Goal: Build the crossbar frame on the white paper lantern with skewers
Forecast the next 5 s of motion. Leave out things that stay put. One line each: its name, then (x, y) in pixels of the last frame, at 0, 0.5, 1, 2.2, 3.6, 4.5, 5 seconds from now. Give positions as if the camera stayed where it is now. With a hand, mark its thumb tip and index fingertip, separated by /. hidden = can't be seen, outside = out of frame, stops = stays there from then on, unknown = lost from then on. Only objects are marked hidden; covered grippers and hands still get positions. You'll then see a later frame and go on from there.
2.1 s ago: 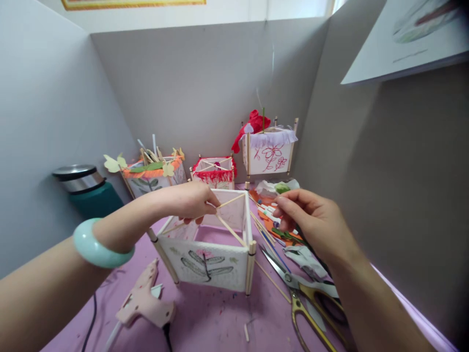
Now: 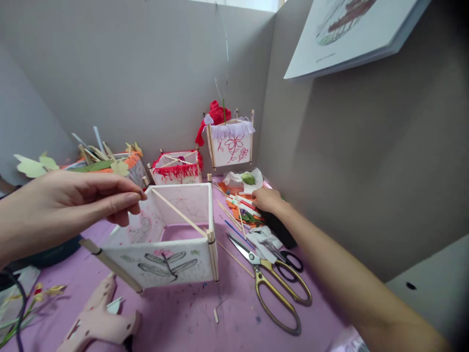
thin wooden skewer: (241, 221) (241, 221) (241, 181) (150, 221) hidden hidden hidden
long wooden skewer: hidden hidden hidden hidden (91, 152) (81, 115) outside
right hand: (253, 202)/(254, 202) (234, 185)/(238, 192) (239, 178)/(239, 183) (164, 212)/(168, 218) (239, 218)/(237, 214) (245, 228)/(238, 224) (221, 231)/(210, 217)

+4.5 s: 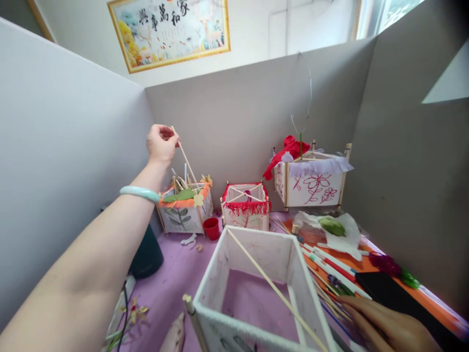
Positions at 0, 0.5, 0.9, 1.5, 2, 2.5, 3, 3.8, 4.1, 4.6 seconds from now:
long wooden skewer: (185, 158) (158, 220) hidden hidden (244, 311) (245, 286) (245, 287) (257, 283) (261, 276) (264, 272)
right hand: (352, 318)/(335, 304) outside/(359, 341) unknown

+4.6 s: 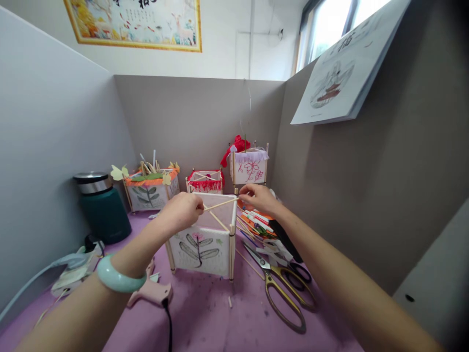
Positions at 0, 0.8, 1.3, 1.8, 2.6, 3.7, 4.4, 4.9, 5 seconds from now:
long wooden skewer: (209, 208) (208, 206) (214, 209) (222, 197) outside outside outside outside outside
large gold-handled scissors: (265, 266) (265, 266) (265, 266) (265, 266) (274, 268) (253, 340) (239, 309) (240, 304) (239, 300)
left hand: (200, 210)/(202, 215) (225, 194)/(226, 197) (238, 199)/(238, 200) (239, 191)/(239, 192) (235, 327)/(227, 336) (216, 330)/(218, 341) (211, 301)/(216, 312) (212, 304)/(216, 300) (212, 301)/(218, 298)
right hand: (242, 197)/(240, 196) (240, 196)/(240, 197) (241, 196)/(240, 197) (258, 195)/(257, 197) (285, 285)/(284, 279) outside/(241, 342) outside/(228, 319) (245, 350)/(227, 303) (245, 350)/(228, 303)

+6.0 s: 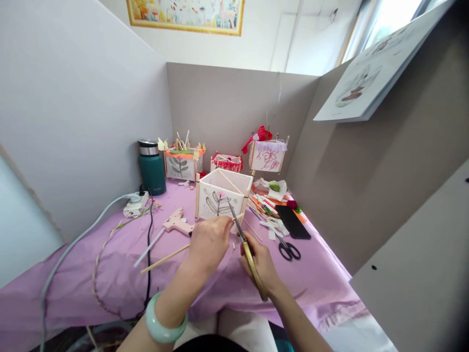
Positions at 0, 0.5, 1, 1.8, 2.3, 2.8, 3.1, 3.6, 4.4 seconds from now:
long wooden skewer: (191, 245) (187, 244) (186, 246) (185, 246) (189, 242) (187, 237) (188, 241) (187, 240) (187, 236)
left hand: (230, 223)/(231, 226) (223, 223)/(225, 227) (227, 223)/(228, 233) (223, 220)/(225, 230) (229, 220)/(228, 234) (226, 219)/(228, 221) (227, 220)/(229, 228) (227, 220)/(225, 234) (225, 217)/(226, 219)
right hand: (243, 257)/(236, 236) (240, 252)/(234, 233) (240, 257)/(235, 245) (241, 256)/(232, 238) (245, 259)/(238, 249) (244, 254)/(237, 245) (244, 256)/(243, 252) (242, 253)/(240, 249) (243, 249)/(235, 237)

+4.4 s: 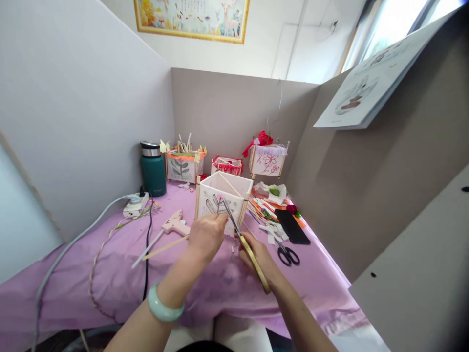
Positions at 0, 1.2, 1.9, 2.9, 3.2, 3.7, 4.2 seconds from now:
large gold-handled scissors: (240, 237) (241, 238) (242, 238) (239, 240) (240, 247) (246, 259) (249, 279)
left hand: (225, 219)/(226, 222) (227, 220)/(228, 224) (229, 221)/(228, 230) (226, 219)/(225, 231) (226, 224)/(226, 235) (223, 227)/(221, 242) (228, 233)/(226, 244)
right hand: (242, 252)/(235, 240) (244, 256)/(236, 245) (245, 258)/(236, 245) (243, 254)/(235, 246) (239, 268)/(231, 251) (242, 276)/(238, 263) (255, 310)/(236, 296)

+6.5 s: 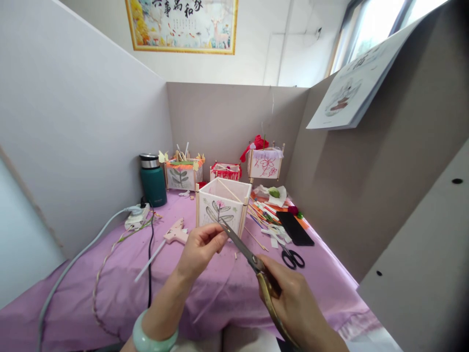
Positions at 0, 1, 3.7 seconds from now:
large gold-handled scissors: (256, 264) (256, 262) (250, 227)
red-fringed paper lantern: (225, 172) (225, 172) (206, 118)
right hand: (262, 277)/(254, 271) (262, 276)/(253, 269) (241, 139)/(238, 140)

